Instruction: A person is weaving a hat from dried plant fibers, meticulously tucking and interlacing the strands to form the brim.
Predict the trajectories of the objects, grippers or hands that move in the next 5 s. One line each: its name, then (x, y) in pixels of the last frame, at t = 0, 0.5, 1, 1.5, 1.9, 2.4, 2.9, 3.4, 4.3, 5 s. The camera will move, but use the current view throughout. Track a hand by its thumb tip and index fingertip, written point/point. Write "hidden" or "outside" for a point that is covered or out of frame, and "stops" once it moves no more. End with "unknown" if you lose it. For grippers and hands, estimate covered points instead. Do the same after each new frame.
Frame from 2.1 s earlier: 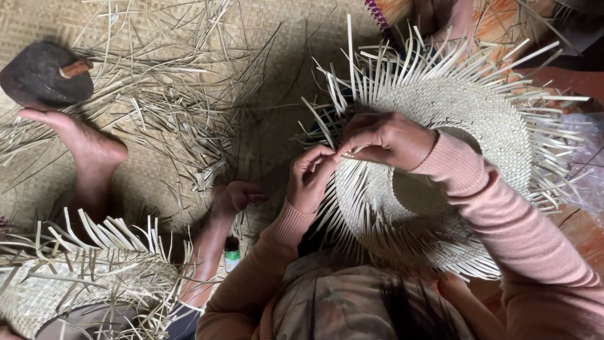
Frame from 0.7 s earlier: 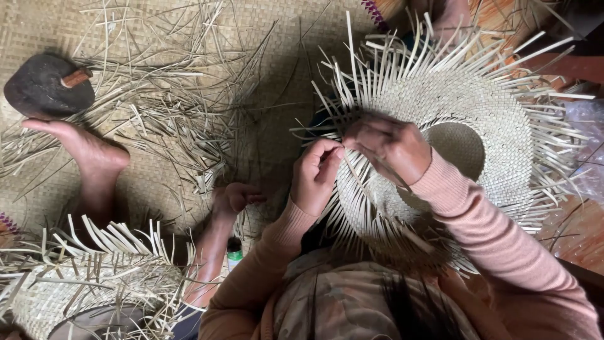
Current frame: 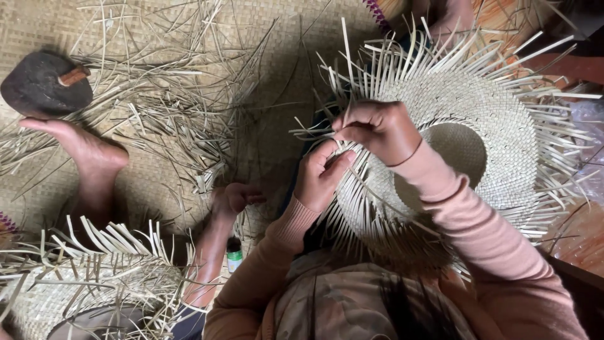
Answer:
partly woven straw hat with fringed brim: (439, 165) (439, 169) (440, 170) (436, 169) (434, 167) (434, 171) (436, 169) (432, 170) (422, 173) (430, 175)
left hand: (354, 157)/(350, 167) (344, 152)/(347, 159) (348, 156)/(347, 164) (350, 161)/(348, 168) (342, 153)/(345, 158) (349, 156)/(350, 152) (317, 126)/(327, 134) (339, 142)/(334, 136) (334, 161)/(339, 167) (336, 166)/(340, 165)
right hand: (337, 132)/(341, 134) (343, 129)/(348, 135) (358, 178)/(358, 181) (341, 127)/(348, 128) (352, 154)/(352, 152) (352, 152)/(361, 151) (346, 164)/(347, 147) (351, 167)/(349, 159) (344, 182)/(352, 175) (351, 152)/(348, 154)

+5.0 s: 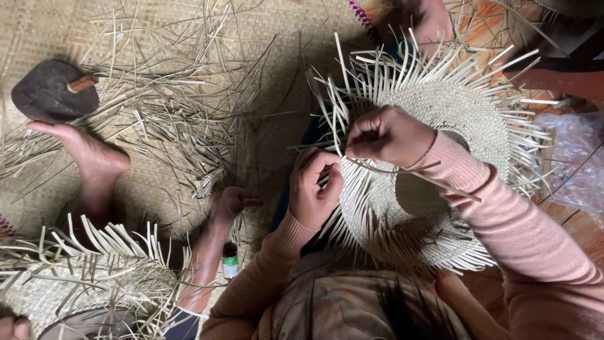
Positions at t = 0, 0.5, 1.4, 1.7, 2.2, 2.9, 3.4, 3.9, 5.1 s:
partly woven straw hat with fringed brim: (427, 173) (421, 176) (416, 188) (405, 168) (382, 137) (423, 158) (421, 150) (416, 155) (442, 134)
left hand: (337, 165)/(341, 164) (332, 160)/(335, 165) (341, 167)/(336, 171) (341, 159)/(343, 157) (344, 161)/(346, 158) (351, 137)/(352, 140) (357, 136)/(359, 141) (356, 138)/(357, 146) (458, 80)/(432, 88)
right hand: (351, 152)/(349, 154) (356, 139)/(354, 137) (348, 159)/(339, 152) (356, 164)/(345, 156) (375, 142)/(359, 139) (355, 123)/(351, 120) (364, 158)/(364, 162) (369, 128)/(374, 122) (402, 182)/(419, 171)

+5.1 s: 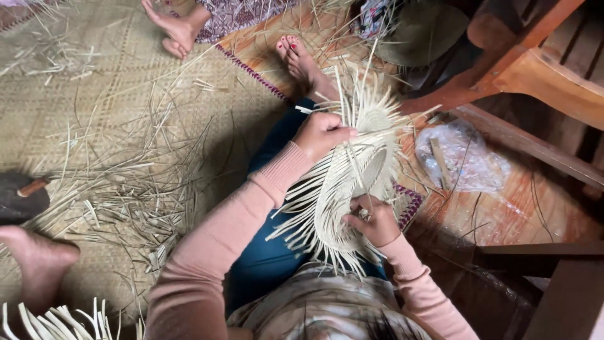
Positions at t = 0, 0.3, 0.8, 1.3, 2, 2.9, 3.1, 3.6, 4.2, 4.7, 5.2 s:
partly woven straw hat with fringed brim: (357, 175) (411, 132) (380, 198) (373, 203) (362, 203) (389, 168) (354, 191) (350, 207) (347, 212) (353, 206) (351, 203)
left hand: (352, 133)/(337, 141) (386, 140)/(374, 152) (357, 180)/(352, 190) (353, 180)/(350, 204) (324, 173)/(321, 180) (293, 204)/(291, 197) (281, 207)/(274, 202) (293, 214)/(280, 216) (290, 211)/(290, 205) (291, 201)/(286, 197) (286, 202)/(285, 200)
right hand: (341, 221)/(351, 209) (381, 186)/(386, 193) (363, 236)/(374, 229) (390, 183)/(392, 202) (337, 196)/(339, 175) (339, 202)/(343, 178) (310, 218)/(315, 193) (346, 196)/(351, 189) (292, 212)/(291, 196) (294, 196)/(291, 197) (297, 207)/(293, 209)

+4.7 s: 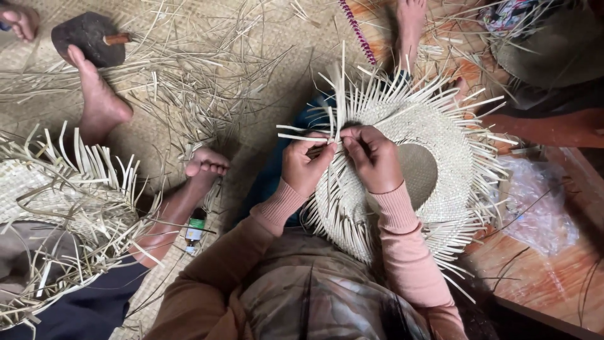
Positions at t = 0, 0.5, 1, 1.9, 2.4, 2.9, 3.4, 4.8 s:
left hand: (338, 148)/(334, 143) (333, 148)/(333, 145) (335, 147)/(334, 139) (328, 144)/(325, 143) (323, 154)/(321, 165) (325, 155)/(329, 159) (334, 162)/(336, 165) (326, 160)/(330, 171)
right hand: (345, 143)/(342, 143) (344, 154)/(339, 154) (372, 130)/(389, 117) (299, 164)/(297, 162) (334, 148)/(332, 133) (336, 180)/(343, 169) (349, 156)/(341, 154) (347, 152)/(350, 148)

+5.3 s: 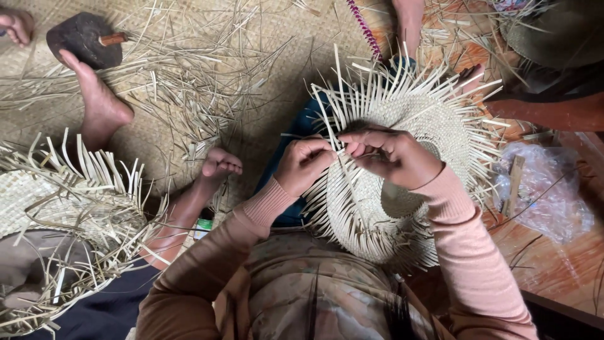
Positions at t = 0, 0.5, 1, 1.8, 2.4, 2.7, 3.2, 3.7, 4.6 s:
partly woven straw hat with fringed brim: (404, 176) (407, 173) (408, 176) (407, 174) (407, 178) (398, 173) (401, 176) (420, 161) (398, 180)
left hand: (334, 160)/(332, 171) (335, 157)/(334, 167) (338, 157)/(339, 163) (340, 149)/(343, 154) (353, 162)/(350, 166) (351, 155)/(353, 162) (350, 160)/(352, 168) (411, 126)/(403, 123) (373, 134)/(377, 133)
right hand: (353, 162)/(341, 141) (341, 153)/(341, 145) (344, 171)/(345, 174) (351, 150)/(351, 147) (356, 161)/(357, 161) (356, 139)/(358, 135) (354, 167)/(357, 169) (362, 173)/(392, 155) (384, 135)/(383, 126)

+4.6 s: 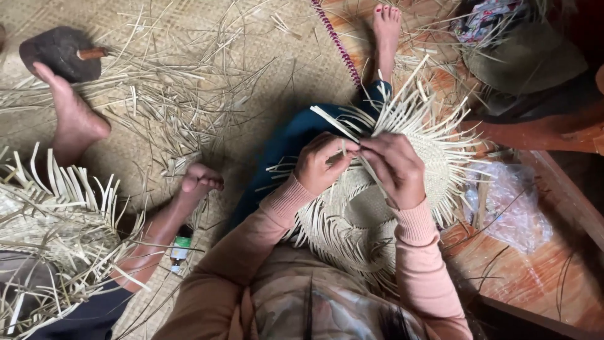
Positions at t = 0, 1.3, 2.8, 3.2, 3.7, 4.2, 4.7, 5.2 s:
left hand: (354, 150)/(357, 148) (344, 125)/(337, 131) (337, 143)/(337, 151) (335, 145)/(334, 149) (337, 139)/(334, 144) (336, 144)/(336, 151) (338, 150)/(332, 151) (338, 151)/(335, 156)
right hand: (363, 150)/(363, 142) (373, 138)/(368, 137) (380, 125)/(398, 110) (362, 152)/(368, 154) (366, 150)/(374, 146) (367, 154)/(375, 151) (361, 160)/(365, 154) (375, 161)/(379, 152)

